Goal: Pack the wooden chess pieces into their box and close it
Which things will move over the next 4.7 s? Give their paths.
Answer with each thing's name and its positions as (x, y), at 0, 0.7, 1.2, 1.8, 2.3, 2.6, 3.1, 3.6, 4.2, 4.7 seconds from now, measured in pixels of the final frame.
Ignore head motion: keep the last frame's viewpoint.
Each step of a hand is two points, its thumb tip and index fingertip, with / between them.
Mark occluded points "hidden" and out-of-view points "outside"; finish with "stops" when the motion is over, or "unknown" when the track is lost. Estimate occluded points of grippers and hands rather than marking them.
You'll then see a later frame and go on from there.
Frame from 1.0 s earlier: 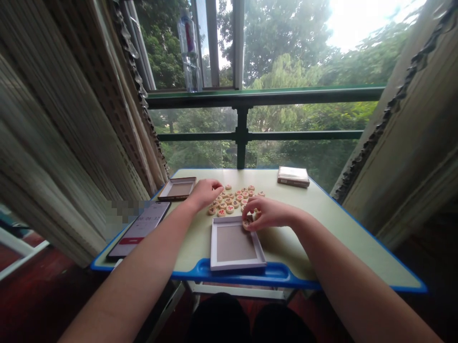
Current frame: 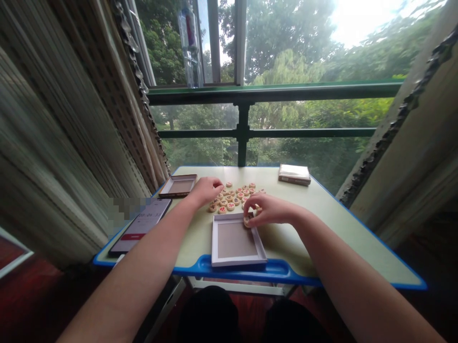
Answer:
round wooden chess piece: hidden hidden hidden hidden (239, 195) (241, 193) (241, 189) (240, 200) (241, 230) (247, 233)
left hand: (223, 187)/(223, 189) (217, 205)/(217, 200) (236, 199)/(237, 199) (232, 200)/(238, 197) (241, 199)/(241, 195) (241, 195)/(241, 189) (242, 191)/(241, 185) (242, 210)/(241, 199) (243, 236)/(240, 226) (249, 239)/(245, 228)
right hand: (250, 224)/(245, 216) (255, 192)/(254, 193) (256, 190)/(254, 192) (253, 190)/(252, 192) (250, 192)/(249, 191) (243, 198)/(242, 192) (243, 198)/(242, 191) (242, 208)/(241, 200) (262, 241)/(262, 233) (262, 243)/(259, 235)

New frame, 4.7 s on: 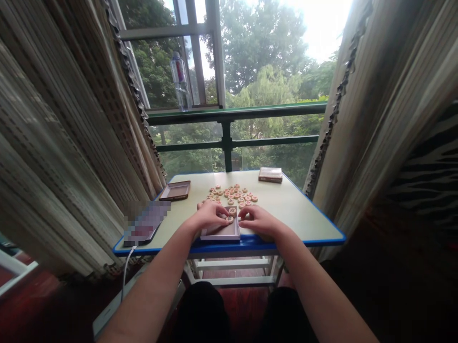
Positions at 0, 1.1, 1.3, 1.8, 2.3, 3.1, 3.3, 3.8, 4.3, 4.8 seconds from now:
left hand: (231, 222)/(229, 216) (230, 222)/(228, 218) (231, 221)/(228, 218) (232, 221)/(230, 218) (232, 221)/(230, 216) (223, 195)/(221, 194) (223, 188)/(223, 186) (225, 192)/(226, 192) (217, 186)/(217, 189) (222, 196)/(222, 198)
right hand: (240, 223)/(239, 219) (240, 222)/(239, 219) (240, 222)/(239, 219) (239, 222)/(239, 219) (239, 221)/(238, 218) (237, 203)/(236, 204) (231, 191)/(231, 192) (234, 194)/(233, 194) (230, 195)/(229, 196) (231, 202)/(230, 200)

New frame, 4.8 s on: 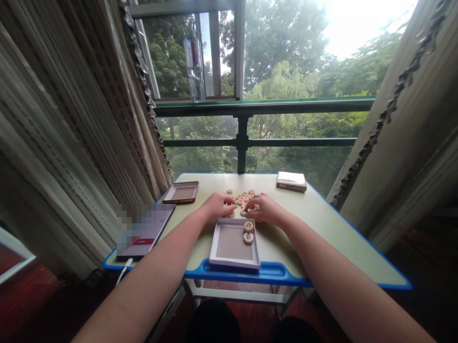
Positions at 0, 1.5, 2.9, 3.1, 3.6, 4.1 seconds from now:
left hand: (236, 206)/(236, 206) (217, 200)/(227, 197) (236, 194)/(235, 202) (234, 189)/(234, 200) (224, 182)/(228, 195) (225, 188)/(225, 196)
right hand: (247, 214)/(245, 211) (252, 211)/(251, 211) (250, 214)/(250, 211) (248, 214)/(249, 211) (262, 200)/(260, 200) (251, 208)/(249, 207)

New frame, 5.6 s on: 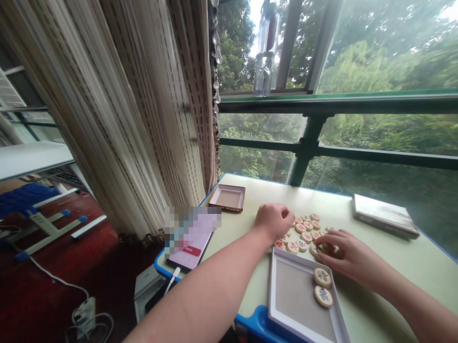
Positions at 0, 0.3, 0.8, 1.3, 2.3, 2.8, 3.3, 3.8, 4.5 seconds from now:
left hand: (292, 211)/(289, 219) (305, 221)/(301, 224) (299, 232)/(301, 232) (308, 244)/(309, 242) (301, 233)/(301, 233) (319, 245)/(317, 234) (321, 252)/(319, 246) (319, 247)/(315, 241) (296, 219)/(295, 218)
right hand: (313, 251)/(314, 249) (315, 245)/(317, 245) (318, 253)/(315, 247) (320, 255)/(318, 252) (321, 255)/(318, 249) (320, 244)/(319, 241) (322, 251)/(318, 245) (323, 248)/(318, 241) (325, 256)/(319, 245)

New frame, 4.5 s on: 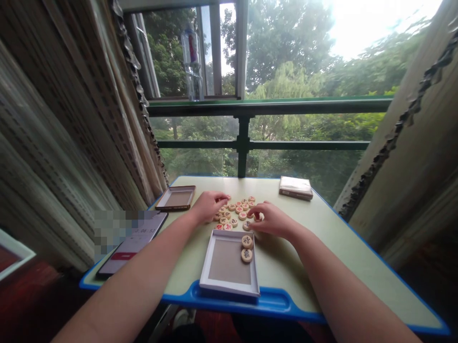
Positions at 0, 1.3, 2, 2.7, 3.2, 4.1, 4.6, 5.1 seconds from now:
left hand: (229, 200)/(230, 200) (223, 202)/(225, 202) (221, 201)/(224, 202) (220, 203)/(224, 202) (220, 202)/(223, 202) (219, 209)/(222, 206) stops
right hand: (249, 223)/(247, 217) (229, 202)/(229, 202) (226, 205)/(227, 202) (226, 205)/(226, 202) (225, 205)/(226, 203) (233, 207)/(230, 205) (234, 206)/(229, 205) (248, 198)/(244, 197)

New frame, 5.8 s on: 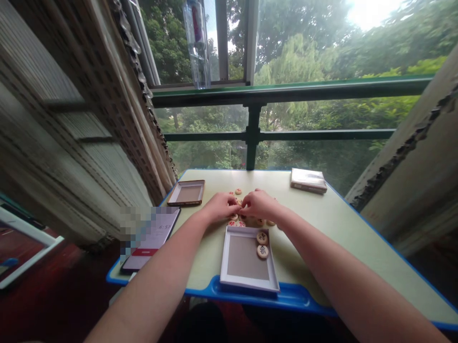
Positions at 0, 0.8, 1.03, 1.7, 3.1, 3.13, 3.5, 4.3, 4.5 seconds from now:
round wooden chess piece: (240, 207) (244, 195) (244, 190) (266, 232) (263, 253) stops
left hand: (240, 209)/(239, 211) (246, 200)/(246, 195) (245, 197)/(245, 190) (265, 245)/(264, 234) (256, 255)/(252, 248) (256, 255)/(252, 248) (257, 254)/(252, 247) (260, 245)/(251, 239) (258, 244)/(251, 239)
right hand: (239, 211)/(243, 210) (248, 199)/(246, 193) (247, 196)/(246, 191) (270, 241)/(268, 235) (270, 258)/(266, 254) (270, 258)/(267, 254) (266, 258)/(265, 253) (275, 244)/(269, 242) (275, 244)/(269, 243)

